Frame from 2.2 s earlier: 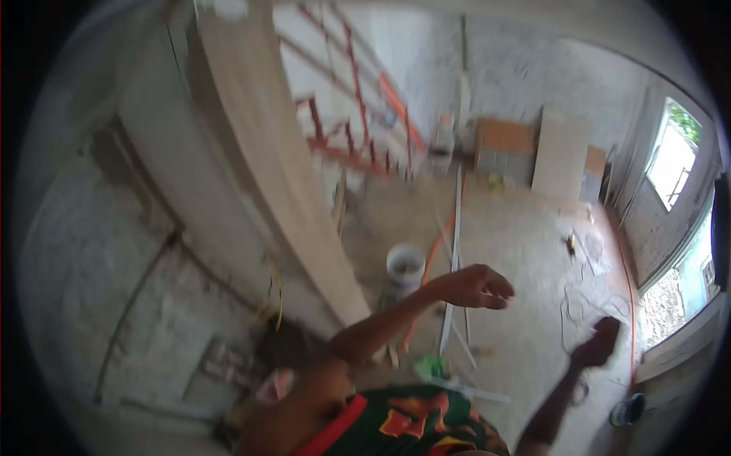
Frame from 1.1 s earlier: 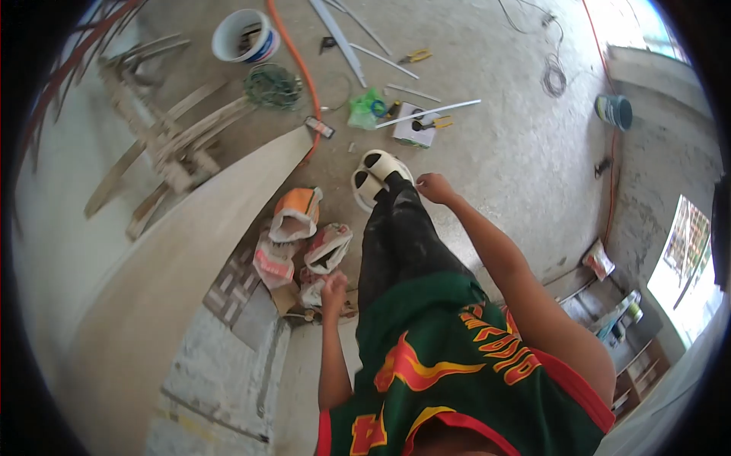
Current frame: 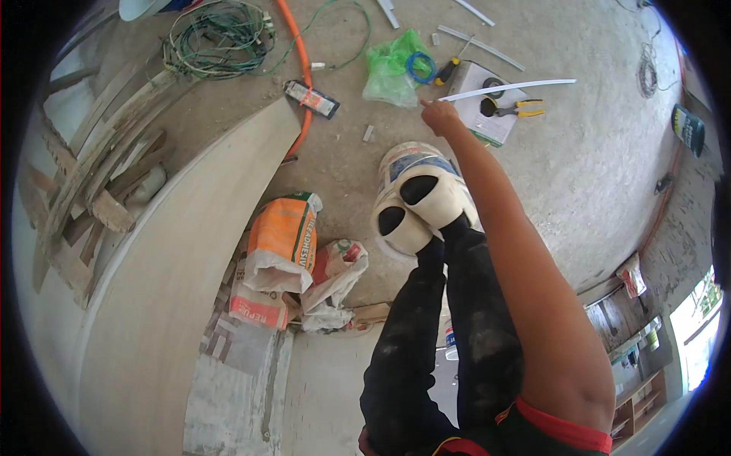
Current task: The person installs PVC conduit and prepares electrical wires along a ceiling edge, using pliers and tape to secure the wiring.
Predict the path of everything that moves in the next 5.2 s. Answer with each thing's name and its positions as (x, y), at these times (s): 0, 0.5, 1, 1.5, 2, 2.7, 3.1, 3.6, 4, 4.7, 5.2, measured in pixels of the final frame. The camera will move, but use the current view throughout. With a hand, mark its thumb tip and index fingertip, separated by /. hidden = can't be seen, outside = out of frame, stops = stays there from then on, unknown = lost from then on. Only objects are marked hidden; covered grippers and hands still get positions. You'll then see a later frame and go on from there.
white PVC trunking strip: (503, 87) (641, 304) hidden hidden hidden hidden hidden hidden hidden hidden hidden
left hand: (407, 443)/(369, 422) outside unknown

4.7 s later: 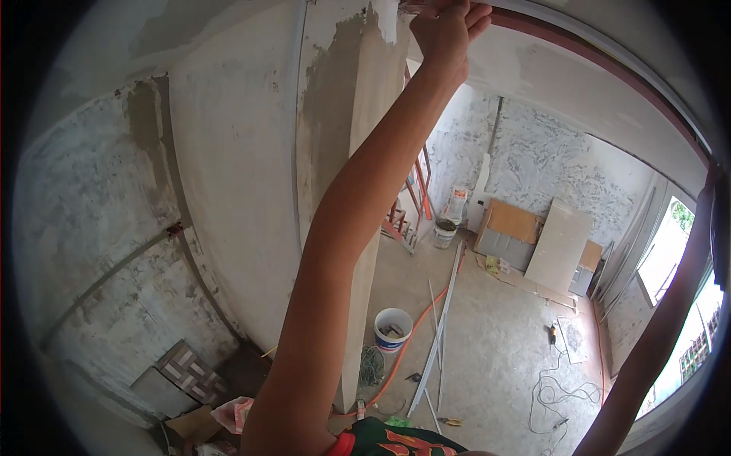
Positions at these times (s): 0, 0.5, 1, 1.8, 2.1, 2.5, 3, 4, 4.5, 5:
white PVC trunking strip: (623, 57) (665, 98) (622, 62) (603, 35) (617, 49) (628, 128) (549, 338) (402, 415) (402, 444) outside
yellow and black handled snips: (444, 443) (444, 443) (444, 443) (444, 443) (444, 443) (444, 443) (444, 443) (444, 443) (444, 443) outside
left hand: outside outside (443, 13)/(447, 9) outside outside/(465, 5) (442, 69)/(454, 68) (451, 362)/(454, 364) (399, 416)/(402, 419) (403, 444)/(399, 446) outside

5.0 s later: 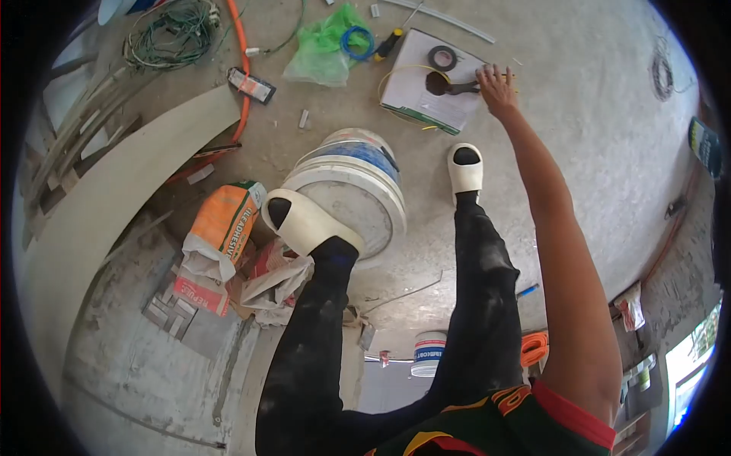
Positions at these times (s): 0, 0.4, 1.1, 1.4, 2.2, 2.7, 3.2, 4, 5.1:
yellow and black handled snips: (474, 85) (467, 171) hidden hidden hidden hidden hidden hidden hidden
left hand: outside/(299, 448) outside unknown
right hand: (484, 84)/(480, 71) (485, 168)/(485, 134) unknown

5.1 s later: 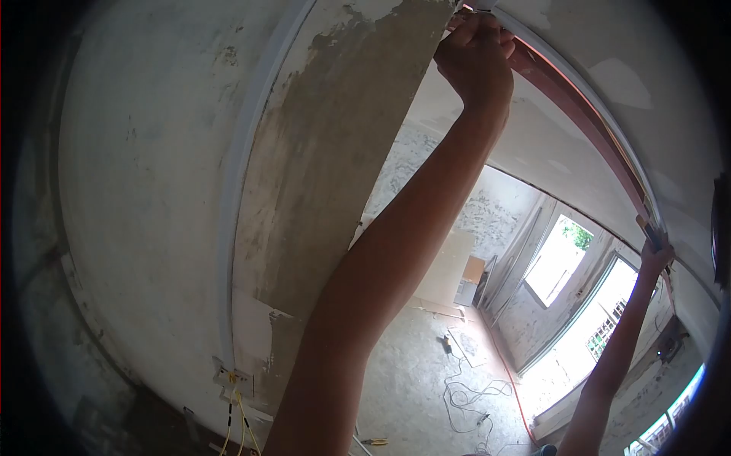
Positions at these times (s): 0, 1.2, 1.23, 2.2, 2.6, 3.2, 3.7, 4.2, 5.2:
white PVC trunking strip: (600, 103) (600, 99) (599, 102) (626, 167) (628, 174) (618, 222) (524, 385) (459, 431) (383, 454)
yellow and black handled snips: (651, 234) (651, 232) (651, 231) (643, 249) (647, 248) (636, 281) (536, 388) (464, 418) (460, 440)
left hand: (491, 21)/(498, 19) (501, 25)/(490, 18) (502, 25)/(490, 18) (464, 13)/(444, 10) (460, 10)/(441, 9) (425, 70)/(431, 69) (453, 389)/(450, 386) (476, 391)/(474, 390) (447, 416)/(443, 421)
right hand: (656, 232)/(656, 234) (654, 230)/(657, 232) (654, 229)/(657, 231) (655, 235)/(656, 246) (660, 244)/(657, 251) (653, 271)/(650, 275) (532, 375)/(535, 377) (456, 417)/(461, 413) outside/(453, 447)

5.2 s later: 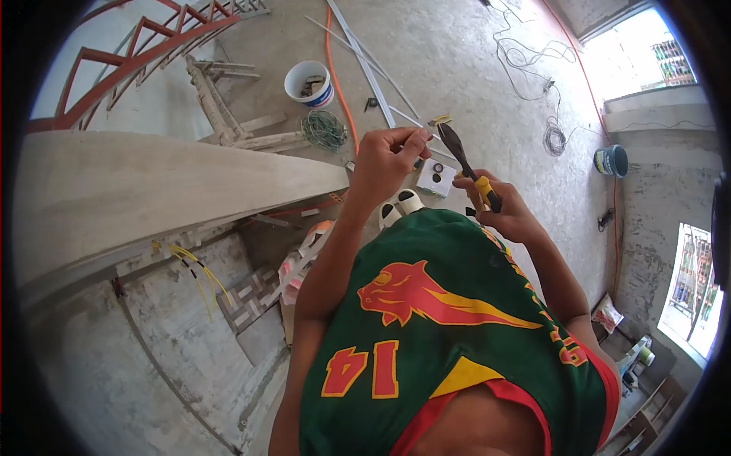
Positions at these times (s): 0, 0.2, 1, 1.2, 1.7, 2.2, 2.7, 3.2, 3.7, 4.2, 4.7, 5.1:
white PVC trunking strip: (318, 244) (317, 241) (319, 225) (319, 223) (320, 222) (320, 220) (319, 228) (318, 225) (320, 230) (320, 236) (304, 258) (332, 195)
yellow and black handled snips: (471, 173) (466, 176) (464, 173) (462, 171) (462, 168) (461, 169) (458, 170) (457, 173) (453, 175) (453, 180) (449, 164) (440, 182)
left hand: (426, 133)/(428, 140) (423, 138)/(426, 144) (419, 140)/(419, 145) (419, 139)/(419, 140) (417, 139)/(416, 141) (421, 146)/(411, 139) (416, 147)/(410, 139) (413, 151)/(410, 147) (407, 155)/(405, 150) (405, 161)/(405, 158) (379, 164)/(393, 165) (333, 189)/(346, 188)
right hand: (486, 219)/(460, 188) (484, 220)/(456, 189) (469, 200)/(457, 181) (466, 196)/(455, 181) (466, 195)/(455, 177) (461, 194)/(462, 174) (462, 190)/(463, 177) (460, 195)/(457, 189) (456, 194)/(458, 174) (452, 203)/(454, 183) (452, 181)/(460, 176) (441, 196)/(441, 178)

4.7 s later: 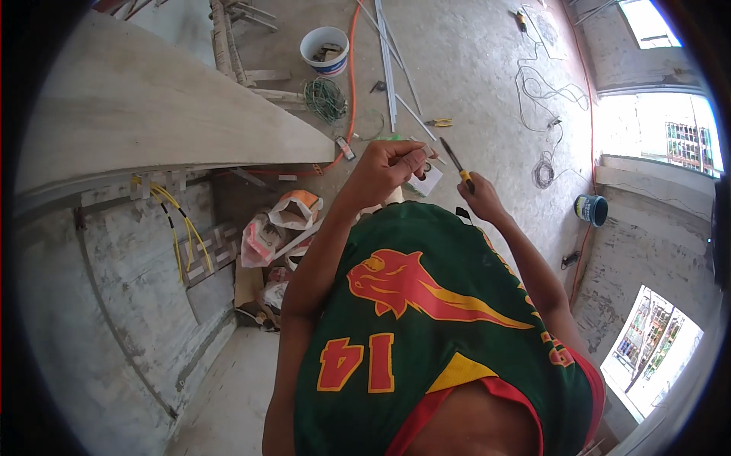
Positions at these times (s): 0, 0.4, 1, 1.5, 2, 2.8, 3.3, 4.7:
white PVC trunking strip: (311, 231) (357, 171) (365, 223) (382, 214) (440, 172) (592, 72) hidden hidden
yellow and black handled snips: (461, 171) (446, 185) (465, 256) (457, 248) (453, 232) hidden hidden hidden
left hand: (422, 155)/(432, 160) (361, 165)/(373, 167) (437, 230)/(425, 225) (447, 225)/(443, 221) (462, 160)/(468, 137) unknown
right hand: (460, 188)/(469, 185) (444, 199)/(448, 181) (468, 265)/(458, 256) (449, 233)/(445, 242) (453, 217)/(444, 221) (546, 73)/(530, 84) unknown

